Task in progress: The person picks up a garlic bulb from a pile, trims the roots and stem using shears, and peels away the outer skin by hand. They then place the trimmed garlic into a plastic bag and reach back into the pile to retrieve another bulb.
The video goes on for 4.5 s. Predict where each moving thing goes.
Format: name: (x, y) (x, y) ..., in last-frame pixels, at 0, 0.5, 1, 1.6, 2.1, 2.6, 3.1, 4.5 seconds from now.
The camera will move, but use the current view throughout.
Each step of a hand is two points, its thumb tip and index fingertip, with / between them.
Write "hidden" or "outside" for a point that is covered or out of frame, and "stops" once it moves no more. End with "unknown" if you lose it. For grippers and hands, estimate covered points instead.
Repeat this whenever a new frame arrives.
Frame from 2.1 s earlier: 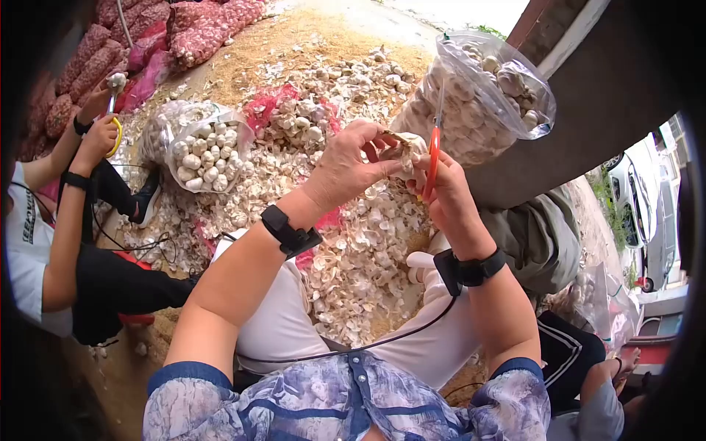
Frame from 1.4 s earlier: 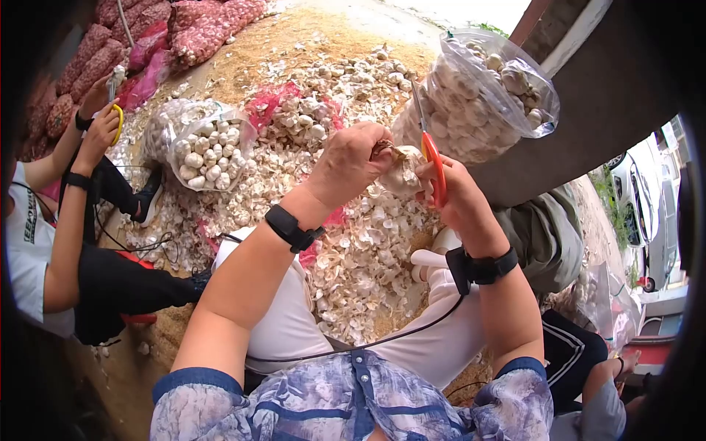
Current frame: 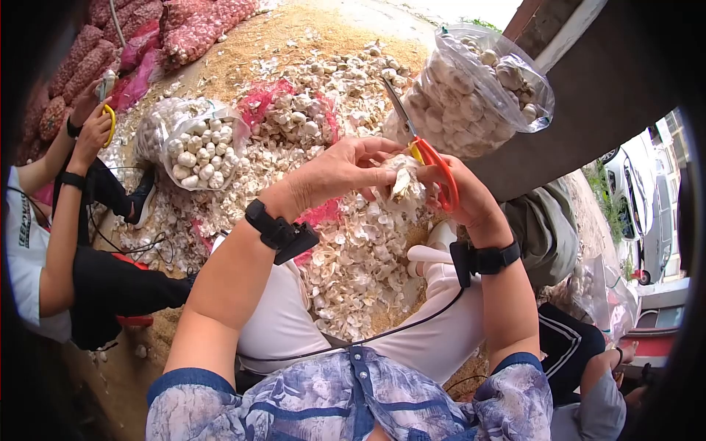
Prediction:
red and yellow shears: (420, 148) (435, 134) (433, 137) (433, 136) (451, 135) (433, 137) (428, 142) (447, 150)
large papery garlic bulb: (402, 179) (405, 150) (407, 168) (407, 146) (416, 142) (405, 148) (400, 153) hidden
left hand: (396, 177)/(401, 156) (375, 136)/(379, 126) (386, 135)/(393, 121) (389, 150)/(381, 143) (360, 132)/(352, 132) (393, 147)/(394, 141) (398, 162)/(389, 144) (334, 126)/(328, 128)
right hand: (422, 168)/(415, 168) (429, 137)/(411, 136) (438, 139)/(419, 136) (418, 147)/(415, 147) (442, 143)/(441, 147) (429, 149)/(415, 146) (417, 166)/(410, 144) (439, 151)/(428, 160)

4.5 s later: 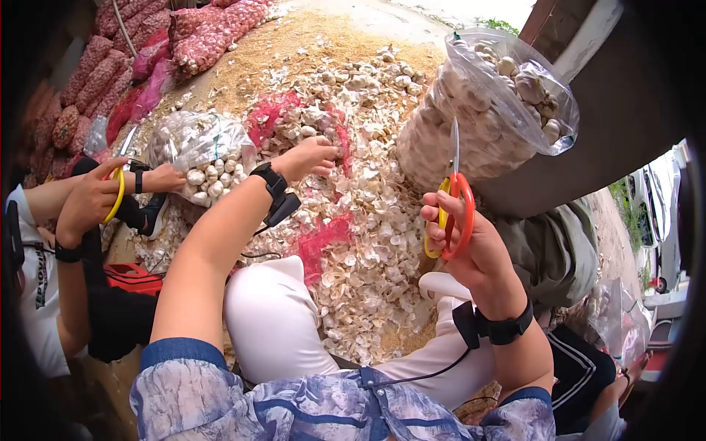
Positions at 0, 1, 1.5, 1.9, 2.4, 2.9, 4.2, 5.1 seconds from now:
red and yellow shears: (455, 190) (394, 189) (389, 187) (386, 184) (392, 181) (424, 185) (422, 168) (437, 165)
small garlic bulb: hidden hidden hidden hidden hidden hidden (384, 165) (384, 184)
small garlic bulb: hidden hidden hidden hidden hidden (285, 199) (369, 199) (364, 214)
left hand: (338, 149)/(333, 149) (300, 236)/(291, 216) (308, 230)/(304, 231) (324, 242)/(328, 237) (275, 188)/(278, 187) (293, 187)/(293, 189) (401, 160)/(407, 171) (384, 171)/(400, 176)
right hand: (445, 192)/(433, 199) (397, 201)/(385, 205) (392, 201)/(380, 205) (389, 199)/(378, 200) (391, 197)/(380, 201) (418, 203)/(402, 202) (412, 170)/(390, 179) (404, 194)/(402, 172)

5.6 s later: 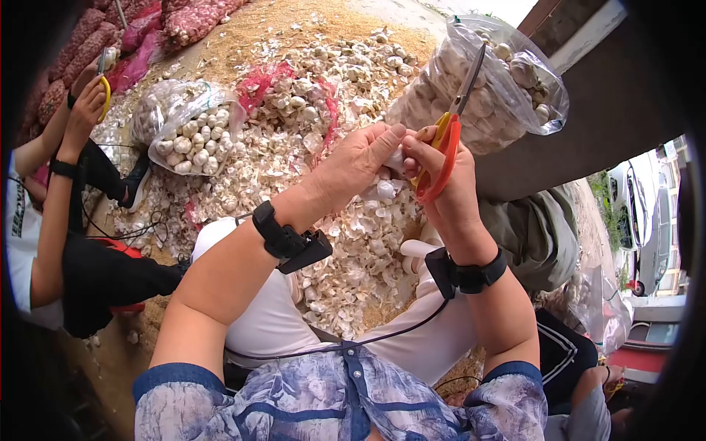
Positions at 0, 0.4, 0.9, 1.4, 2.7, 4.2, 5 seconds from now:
red and yellow shears: (451, 125) (465, 125) (408, 156) (401, 160) (417, 131) (433, 130) (520, 103)
small garlic bulb: (393, 158) (386, 148) (333, 108) (331, 109) (385, 159) (413, 146) hidden
small garlic bulb: (383, 190) (375, 188) (342, 146) (338, 149) hidden hidden (374, 146)
left hand: (401, 128)/(416, 145) (381, 103)/(405, 146) (302, 76)/(348, 103) (295, 73)/(335, 107) (391, 124)/(375, 145) (404, 149)/(407, 147) (371, 109)/(379, 121)
right hand: (415, 136)/(416, 136) (440, 130)/(433, 132) (383, 178)/(403, 166) (374, 185)/(407, 153) (393, 145)/(388, 145) (433, 130)/(406, 145) (519, 73)/(517, 75)

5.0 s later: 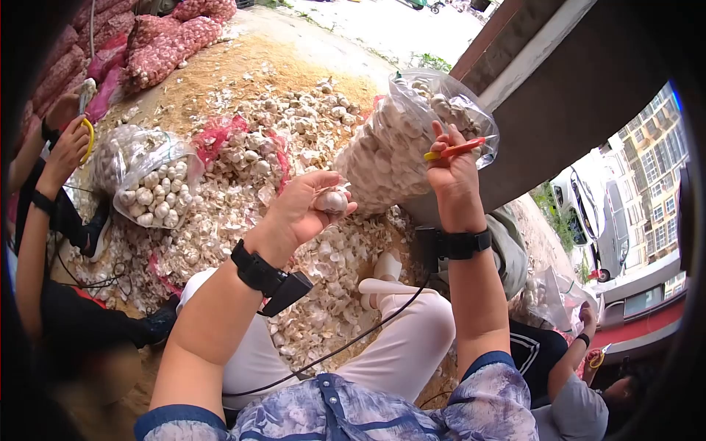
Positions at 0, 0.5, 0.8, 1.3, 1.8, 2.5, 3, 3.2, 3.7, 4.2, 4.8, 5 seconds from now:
red and yellow shears: (452, 149) (374, 181) (386, 173) (382, 186) (395, 177) (381, 178) (368, 182) (367, 182) (362, 177) (396, 167) (378, 195) (365, 216)
small garlic bulb: (332, 201) (340, 188) (360, 193) (352, 236) (331, 201) (343, 204) (342, 203) (343, 203) (343, 201) (344, 200) (306, 176) (304, 175)
left hand: (329, 169)/(335, 179) (335, 165)/(349, 188) (346, 174)/(349, 183) (345, 192)/(354, 198) (326, 180)/(336, 189) (338, 166)/(348, 211) (330, 162)/(345, 199) (348, 177)/(346, 219) (347, 178)/(349, 209) (338, 175)/(350, 202) (286, 149)/(323, 179) (280, 141)/(316, 178)
right hand: (451, 124)/(450, 126) (349, 201)/(358, 191) (378, 184)/(372, 185) (367, 190)/(357, 195) (376, 187)/(375, 190) (361, 188)/(365, 187) (349, 204)/(355, 191) (348, 201)/(356, 187) (351, 200)/(358, 180) (366, 196)/(370, 172) (354, 219)/(372, 207) (345, 239)/(370, 220)

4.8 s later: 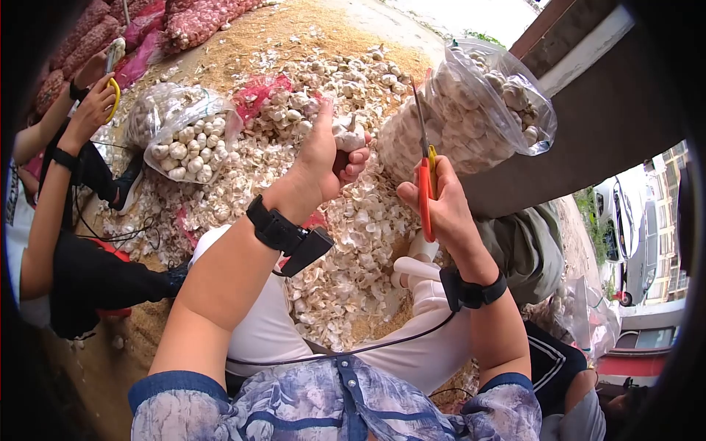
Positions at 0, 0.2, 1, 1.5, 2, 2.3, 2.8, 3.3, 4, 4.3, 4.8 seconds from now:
red and yellow shears: (427, 163) (409, 185) (428, 157) (423, 151) (438, 145) (430, 146) (432, 141) (431, 144) (441, 147) (441, 153) (424, 178)
small garlic bulb: (347, 133) (346, 132) (382, 154) (392, 155) (391, 151) (390, 155) (390, 160) (394, 169) (402, 164) (409, 161) (408, 190)
left hand: (328, 103)/(366, 139) (321, 93)/(359, 136) (375, 126)/(391, 153) (401, 145)/(401, 148) (392, 139)/(390, 138) (396, 146)/(390, 142) (398, 149)/(390, 150) (393, 149)/(389, 153) (404, 157)/(396, 152) (401, 150)/(399, 148) (397, 186)/(403, 179)
right hand: (397, 186)/(418, 176) (384, 208)/(414, 191) (401, 172)/(405, 174) (404, 162)/(410, 157) (414, 152)/(419, 152) (407, 157)/(417, 155) (415, 159)/(422, 149) (413, 165)/(421, 153) (419, 158)/(409, 153) (417, 165)/(409, 145) (400, 200)/(401, 179)

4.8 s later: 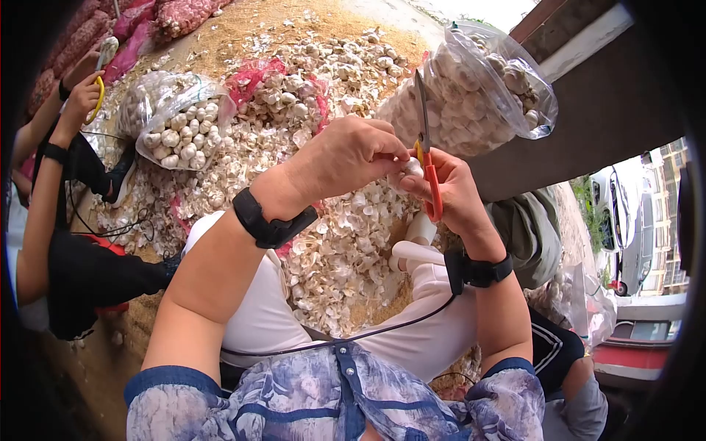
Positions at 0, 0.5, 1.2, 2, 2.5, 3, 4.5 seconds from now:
red and yellow shears: (427, 158) (430, 161) (417, 163) (429, 152) (430, 152) (452, 150) (444, 146)
left hand: (399, 165)/(405, 159) (386, 148)/(385, 142) (397, 172)/(397, 167) (407, 163)/(404, 160) (393, 160)/(398, 163) (397, 151)/(404, 159) (394, 154)/(394, 148)
right hand: (403, 181)/(402, 159) (404, 184)/(403, 161) (398, 194)/(400, 172) (408, 176)/(411, 156) (409, 169)/(411, 158) (431, 162)/(421, 158) (417, 155)/(421, 157)

